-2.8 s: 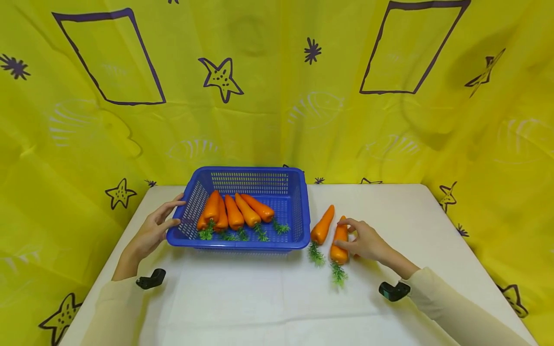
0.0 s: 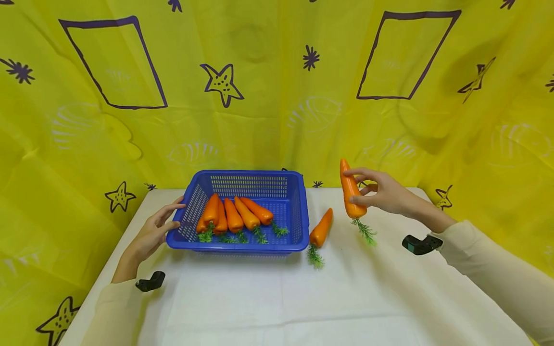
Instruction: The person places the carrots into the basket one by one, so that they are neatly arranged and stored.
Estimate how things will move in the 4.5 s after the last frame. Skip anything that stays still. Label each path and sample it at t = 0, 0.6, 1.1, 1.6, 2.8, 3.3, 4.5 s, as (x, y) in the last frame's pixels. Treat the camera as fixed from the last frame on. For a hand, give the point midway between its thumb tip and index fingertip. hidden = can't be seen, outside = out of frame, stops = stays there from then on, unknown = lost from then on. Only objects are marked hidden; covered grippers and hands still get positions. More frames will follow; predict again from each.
orange toy carrot with green leaves: (351, 191) (332, 187) (293, 186) (260, 192) (230, 209) (227, 211) (225, 211)
right hand: (352, 188) (331, 184) (290, 183) (257, 188) (225, 203) (221, 205) (226, 202)

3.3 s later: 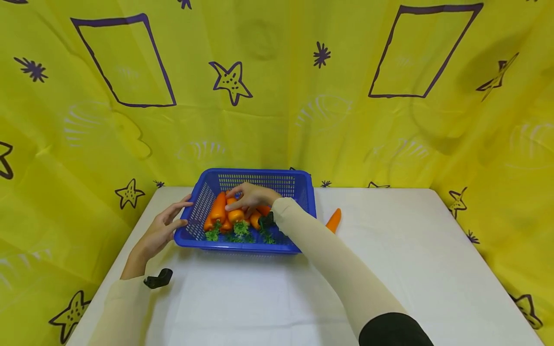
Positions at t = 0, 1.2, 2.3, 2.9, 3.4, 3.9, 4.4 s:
right hand: (229, 204) (233, 201) (303, 200) (337, 211) (339, 218) (334, 222) (330, 223)

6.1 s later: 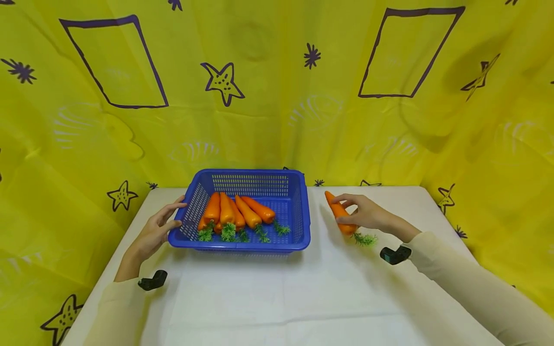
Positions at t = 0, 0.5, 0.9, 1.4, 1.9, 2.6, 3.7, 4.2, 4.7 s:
orange toy carrot with green leaves: (342, 215) (349, 197) (351, 190) (328, 188) (285, 193) (247, 202) (240, 209) stops
right hand: (339, 212) (348, 195) (351, 189) (326, 185) (281, 189) (243, 199) (237, 203) stops

